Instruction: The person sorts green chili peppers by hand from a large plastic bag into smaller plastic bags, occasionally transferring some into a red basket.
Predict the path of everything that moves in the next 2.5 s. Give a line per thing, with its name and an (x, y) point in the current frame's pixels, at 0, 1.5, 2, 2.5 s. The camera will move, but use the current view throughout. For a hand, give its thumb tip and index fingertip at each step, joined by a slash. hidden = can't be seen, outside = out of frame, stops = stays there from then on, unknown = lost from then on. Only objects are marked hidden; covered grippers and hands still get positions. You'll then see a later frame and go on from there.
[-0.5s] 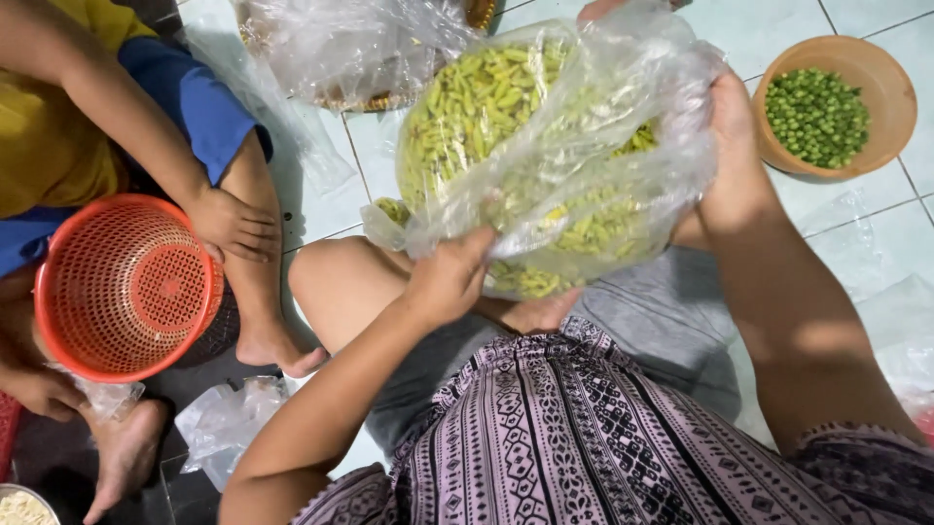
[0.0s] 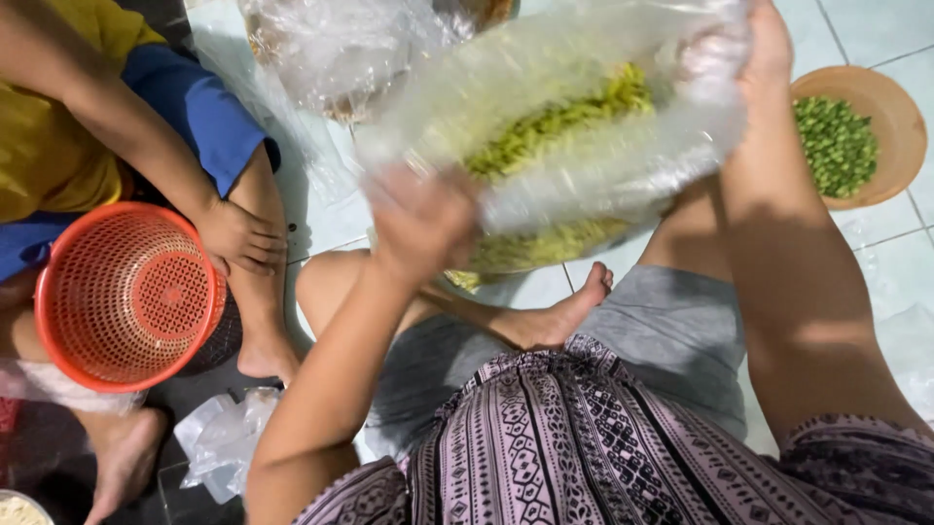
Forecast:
large clear plastic bag of green chilies: (555, 139) (552, 188) stops
small plastic bag filled with chilies: hidden (385, 230) (430, 264) (430, 264)
small empty clear plastic bag: hidden hidden (494, 313) (531, 314)
left hand: (467, 185)/(478, 195) (380, 232)/(372, 213) (515, 356)/(487, 253) (502, 304)/(511, 303)
right hand: outside (576, 323)/(572, 315) (504, 267)/(498, 278) (530, 350)/(522, 280)

